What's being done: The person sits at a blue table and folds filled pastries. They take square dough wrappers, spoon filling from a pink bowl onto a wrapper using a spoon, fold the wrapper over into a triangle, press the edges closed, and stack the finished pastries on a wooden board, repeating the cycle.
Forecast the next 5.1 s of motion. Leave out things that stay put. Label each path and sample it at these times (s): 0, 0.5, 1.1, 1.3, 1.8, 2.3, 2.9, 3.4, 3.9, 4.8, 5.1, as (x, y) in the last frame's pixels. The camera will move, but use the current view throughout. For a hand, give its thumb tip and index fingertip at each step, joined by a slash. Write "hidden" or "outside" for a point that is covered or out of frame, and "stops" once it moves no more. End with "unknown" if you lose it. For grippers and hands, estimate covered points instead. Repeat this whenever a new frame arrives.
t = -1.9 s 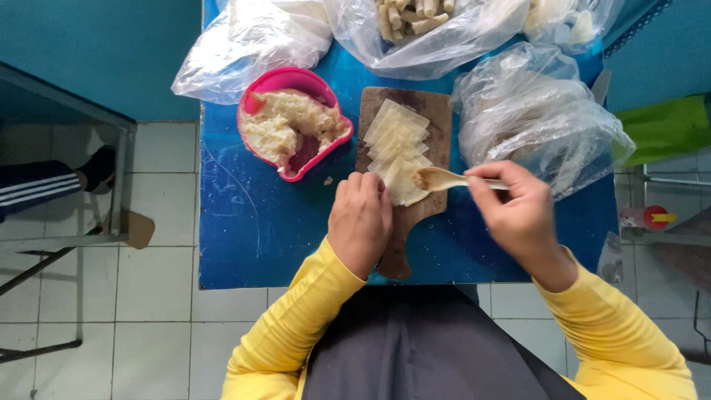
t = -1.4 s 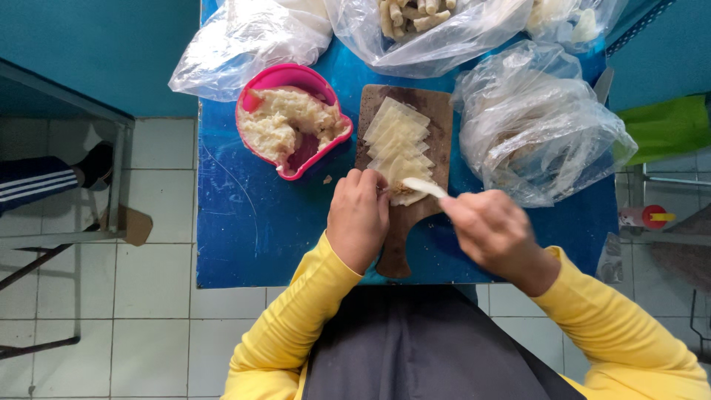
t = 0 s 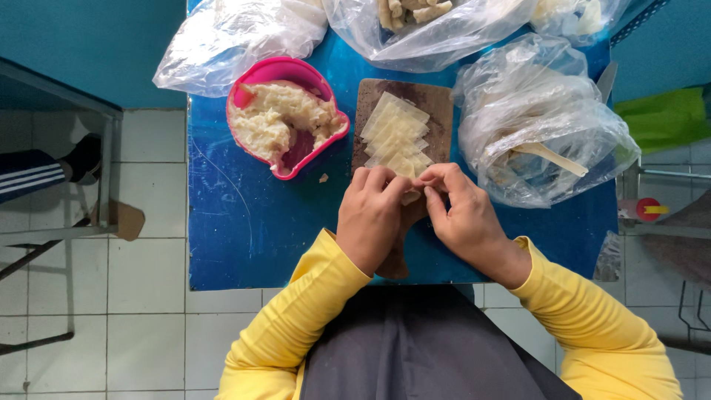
square dough wrapper: (410, 187) (409, 184) (406, 175) (404, 174) (394, 171) (387, 176) stops
left hand: (403, 200)/(407, 186) (405, 203)/(401, 187) (389, 180)/(398, 171) (393, 183)/(396, 175) (374, 183)/(385, 174) (370, 183)/(382, 176) (376, 182)/(383, 176) (375, 186)/(383, 177) (386, 183)/(382, 176) (387, 178)/(381, 173) (380, 174)/(376, 166)
right hand: (427, 189)/(427, 175) (420, 179)/(420, 175) (418, 174)/(417, 165) (415, 178)/(410, 169) (403, 188)/(403, 172) (393, 187)/(400, 172) (392, 184)/(400, 171) (388, 191)/(399, 171) (403, 184)/(399, 174) (396, 175)/(399, 169) (394, 173)/(401, 164)

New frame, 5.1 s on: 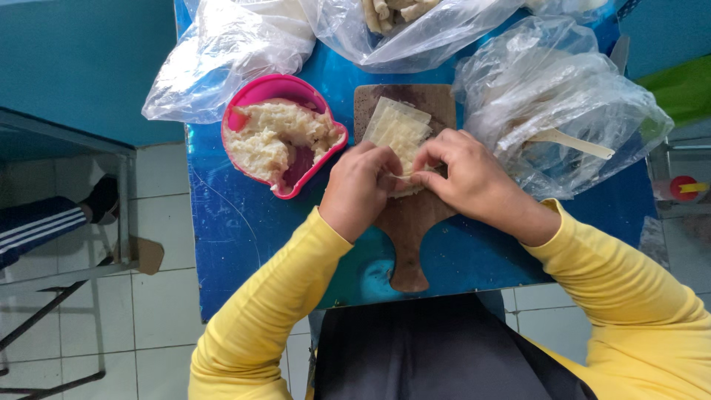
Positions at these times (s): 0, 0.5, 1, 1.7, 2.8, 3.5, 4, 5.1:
cream plastic spoon: (570, 142) (570, 142) (570, 142) (570, 142) hidden (562, 142) (568, 129) (465, 170)
left hand: (399, 181)/(394, 172) (393, 181)/(397, 178) (389, 183)/(391, 175) (384, 179)/(389, 169) (382, 174)/(372, 169) (377, 180)/(377, 173) (383, 179)/(378, 174) (379, 189)/(368, 180)
right hand: (414, 177)/(421, 167) (421, 174)/(414, 169) (419, 174)/(415, 169) (416, 166)/(410, 161) outside (555, 149)/(578, 131) (593, 128)/(591, 128) (495, 168)/(482, 166)

